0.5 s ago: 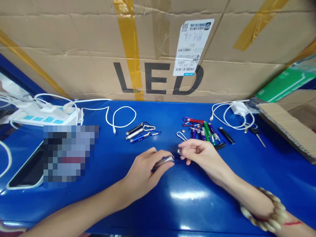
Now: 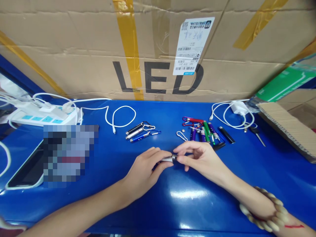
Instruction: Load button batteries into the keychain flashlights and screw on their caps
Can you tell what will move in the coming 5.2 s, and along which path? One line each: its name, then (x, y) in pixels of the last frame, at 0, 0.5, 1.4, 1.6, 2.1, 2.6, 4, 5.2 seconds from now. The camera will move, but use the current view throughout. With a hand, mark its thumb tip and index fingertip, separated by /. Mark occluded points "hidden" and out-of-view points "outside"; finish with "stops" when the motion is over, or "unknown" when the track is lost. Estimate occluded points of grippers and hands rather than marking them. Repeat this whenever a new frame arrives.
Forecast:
small metal flashlight cap: (174, 158) (175, 165) (173, 160) (172, 158) (173, 161) (171, 161) (172, 157) (174, 160)
left hand: (171, 161)/(173, 159) (170, 164)/(173, 164) (168, 160)/(176, 160) (166, 157)/(173, 157) (166, 161)/(167, 164) (167, 160)/(167, 165) (168, 157)/(173, 155) (166, 161)/(170, 163)
right hand: (175, 158)/(172, 152) (172, 170)/(176, 172) (171, 161)/(176, 174) (171, 162)/(175, 162) (178, 161)/(174, 163) (171, 161)/(174, 164) (174, 158)/(174, 154) (172, 160)/(175, 163)

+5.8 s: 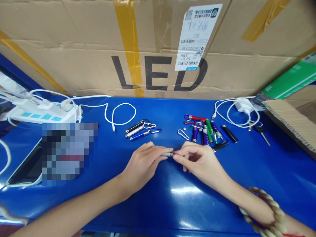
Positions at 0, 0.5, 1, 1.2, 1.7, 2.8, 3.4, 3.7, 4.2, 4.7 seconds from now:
silver keychain flashlight body: (165, 155) (169, 162) (165, 156) (166, 161) (166, 162) (165, 156) (164, 159) (164, 158) (165, 155) (158, 145)
small metal flashlight cap: (172, 154) (176, 162) (173, 155) (174, 161) (174, 162) (173, 156) (172, 160) (171, 158) (171, 154) (164, 143)
left hand: (165, 155)/(173, 150) (167, 163)/(182, 153) (166, 157)/(173, 159) (168, 162)/(173, 166) (168, 163)/(169, 167) (165, 156)/(173, 158) (167, 160)/(167, 164) (167, 158)/(168, 162) (167, 158)/(173, 147) (161, 145)/(166, 147)
right hand: (172, 156)/(173, 159) (171, 165)/(177, 164) (181, 158)/(176, 156) (181, 159)/(178, 162) (173, 164)/(177, 164) (178, 158)/(174, 156) (169, 165)/(175, 161) (168, 163)/(177, 162) (169, 162)/(174, 160) (183, 143)/(183, 137)

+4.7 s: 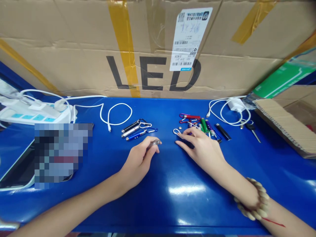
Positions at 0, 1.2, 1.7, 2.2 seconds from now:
silver keychain flashlight body: (153, 144) (153, 155) (158, 153) (154, 147)
small metal flashlight cap: (159, 142) (157, 151) (163, 152) (160, 145)
silver carabiner clip: (178, 133) (166, 156) (169, 147) (165, 144)
left hand: (156, 144)/(161, 145) (161, 154)/(156, 160) (161, 155)/(165, 156) (158, 149)/(160, 145)
right hand: (178, 141)/(178, 135) (166, 158)/(164, 156) (173, 150)/(167, 146) (168, 151)/(160, 138)

